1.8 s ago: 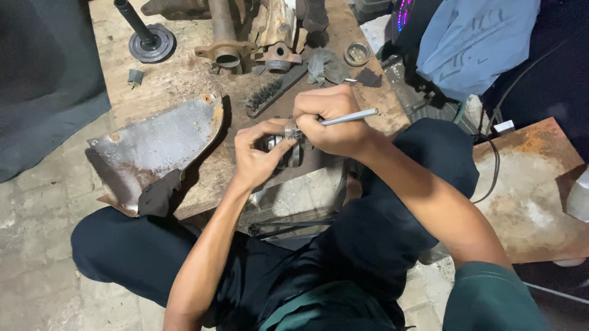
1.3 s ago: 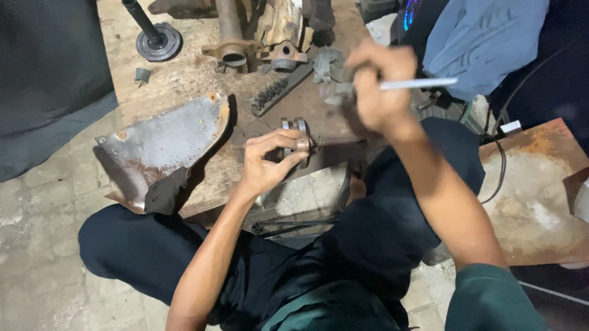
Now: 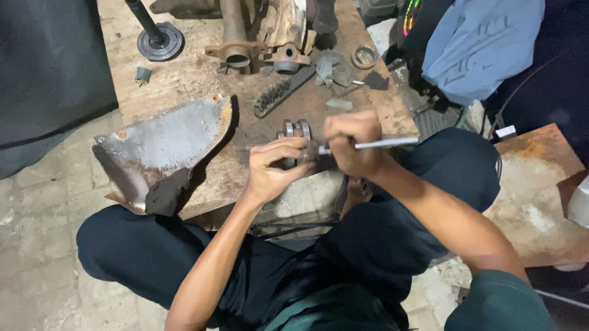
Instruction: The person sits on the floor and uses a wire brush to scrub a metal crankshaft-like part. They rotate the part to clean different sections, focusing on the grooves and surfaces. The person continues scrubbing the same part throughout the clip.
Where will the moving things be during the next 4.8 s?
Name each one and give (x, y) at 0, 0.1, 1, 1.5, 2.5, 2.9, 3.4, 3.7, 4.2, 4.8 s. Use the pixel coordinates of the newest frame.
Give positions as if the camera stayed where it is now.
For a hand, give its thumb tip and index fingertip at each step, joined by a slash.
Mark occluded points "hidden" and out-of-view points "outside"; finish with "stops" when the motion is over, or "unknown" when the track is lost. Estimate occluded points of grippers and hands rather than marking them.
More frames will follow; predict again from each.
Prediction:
small wire brush with thin silver handle: (364, 145) (356, 159) (360, 151) (360, 153) (361, 154) (359, 153) (360, 148) (364, 146) (378, 127) (364, 134)
left hand: (319, 160)/(309, 159) (316, 161)/(308, 160) (317, 162)/(309, 158) (314, 159)/(310, 154) (315, 164)/(307, 162) (317, 165)/(310, 162) (315, 166)/(306, 161) (314, 164)/(308, 161) (320, 164)/(313, 163) (309, 175)/(304, 170)
right hand: (328, 128)/(327, 150) (321, 142)/(317, 164) (317, 130)/(318, 156) (322, 132)/(325, 157) (327, 137)/(318, 155) (325, 136)/(317, 155) (327, 127)/(324, 152) (337, 131)/(332, 151) (337, 120)/(339, 109) (339, 124)/(330, 133)

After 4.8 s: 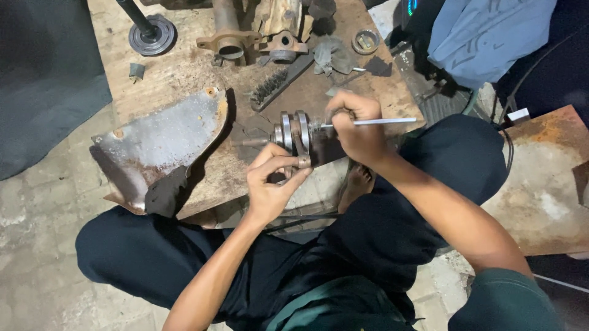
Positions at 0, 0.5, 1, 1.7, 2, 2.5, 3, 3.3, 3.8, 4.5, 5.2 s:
small wire brush with thin silver handle: (364, 122) (350, 146) (345, 155) (341, 158) (339, 154) (346, 153) (352, 161) (354, 160) (354, 169) (355, 177) (353, 153)
left hand: (309, 167)/(302, 162) (300, 165)/(299, 160) (296, 169)/(293, 164) (297, 173)/(294, 171) (298, 172)/(294, 169) (300, 172)/(293, 168) (303, 169)/(298, 166) (304, 171)/(298, 168) (305, 173)/(297, 173) (296, 175)/(299, 177) (293, 173)/(298, 173)
right hand: (338, 112)/(329, 123) (316, 135)/(310, 144) (315, 146)/(309, 157) (313, 151)/(309, 162) (316, 145)/(304, 154) (318, 139)/(306, 151) (322, 149)/(318, 167) (322, 144)/(321, 163) (322, 153)/(319, 171) (318, 165)/(316, 179) (322, 138)/(321, 157)

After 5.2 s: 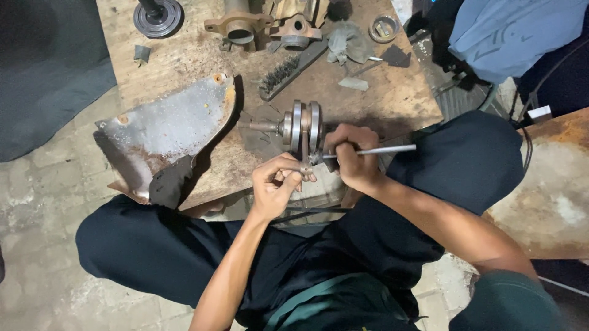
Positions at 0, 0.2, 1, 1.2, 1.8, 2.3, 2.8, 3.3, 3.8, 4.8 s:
small wire brush with thin silver handle: (364, 153) (367, 165) (358, 179) (356, 173) (355, 184) (353, 187) (358, 187) (357, 176) (360, 176) (355, 178)
right hand: (332, 135)/(331, 155) (335, 148)/(333, 169) (325, 160)/(318, 177) (326, 155)/(322, 170) (323, 174)/(320, 183) (320, 175)/(319, 190) (324, 179)/(321, 184) (325, 158)/(325, 171) (330, 158)/(326, 175) (323, 162)/(317, 170)

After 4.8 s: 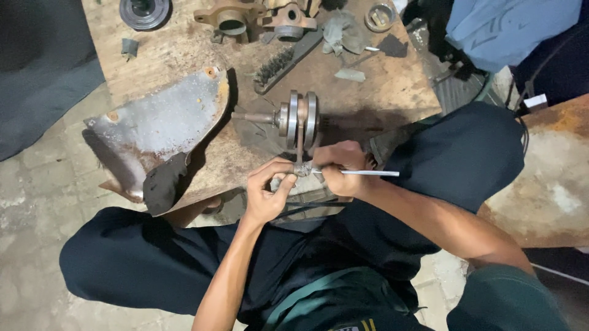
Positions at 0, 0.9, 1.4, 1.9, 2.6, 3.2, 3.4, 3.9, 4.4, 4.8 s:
metal crankshaft with connecting rod: (302, 120) (302, 120) (302, 120) (303, 122) (302, 122) (303, 124) (303, 122) (301, 122) (301, 121) (295, 132)
small wire brush with thin silver handle: (351, 172) (351, 171) (354, 161) (355, 165) (356, 170) (356, 178) (355, 176) (353, 182) (384, 149) (417, 153)
right hand: (318, 156)/(312, 165) (318, 158)/(305, 168) (325, 142)/(317, 159) (324, 148)/(318, 161) (322, 155)/(319, 173) (325, 160)/(326, 177) (323, 159)/(323, 175) (320, 170)/(318, 183) (358, 119)/(348, 132) (393, 124)/(398, 131)

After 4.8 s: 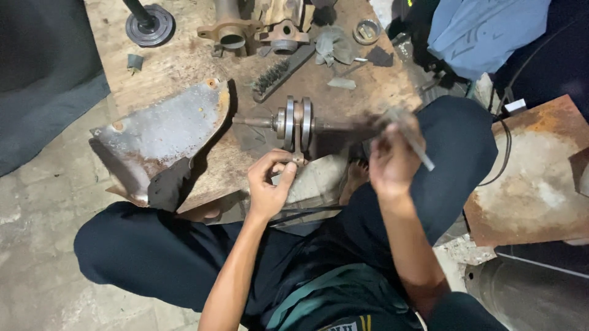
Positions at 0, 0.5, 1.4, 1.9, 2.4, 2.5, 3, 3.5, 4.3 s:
small wire brush with thin silver handle: (411, 141) (363, 151) (324, 198) (326, 193) stops
left hand: (294, 156)/(300, 155) (295, 164)/(296, 157) (293, 171)/(298, 165) (298, 170)/(304, 165) (295, 167)/(299, 162) (298, 168)/(301, 165) (299, 170)/(305, 166) (300, 169)/(305, 165) (297, 165)/(302, 163)
right hand: (388, 115)/(393, 121) (343, 147)/(333, 145) (311, 183)/(314, 179) (310, 175)/(311, 175) (314, 175)/(314, 176) (316, 185)/(318, 187) (313, 183)/(314, 183) (314, 173)/(319, 169) (315, 177)/(312, 178)

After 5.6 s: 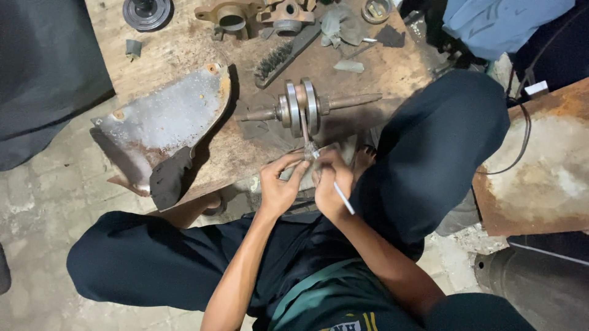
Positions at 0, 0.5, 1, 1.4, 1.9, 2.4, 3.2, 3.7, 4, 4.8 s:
small wire brush with thin silver handle: (332, 181) (334, 182) (332, 190) (333, 195) (332, 193) (330, 186) (333, 192) (337, 193) (359, 171) (353, 138)
right hand: (327, 164)/(317, 168) (325, 165)/(316, 174) (322, 176)/(315, 184) (325, 176)/(317, 183) (321, 176)/(315, 182) (323, 171)/(314, 179) (323, 174)/(316, 174) (327, 173)/(327, 174) (342, 163)/(346, 159) (342, 132)/(329, 143)

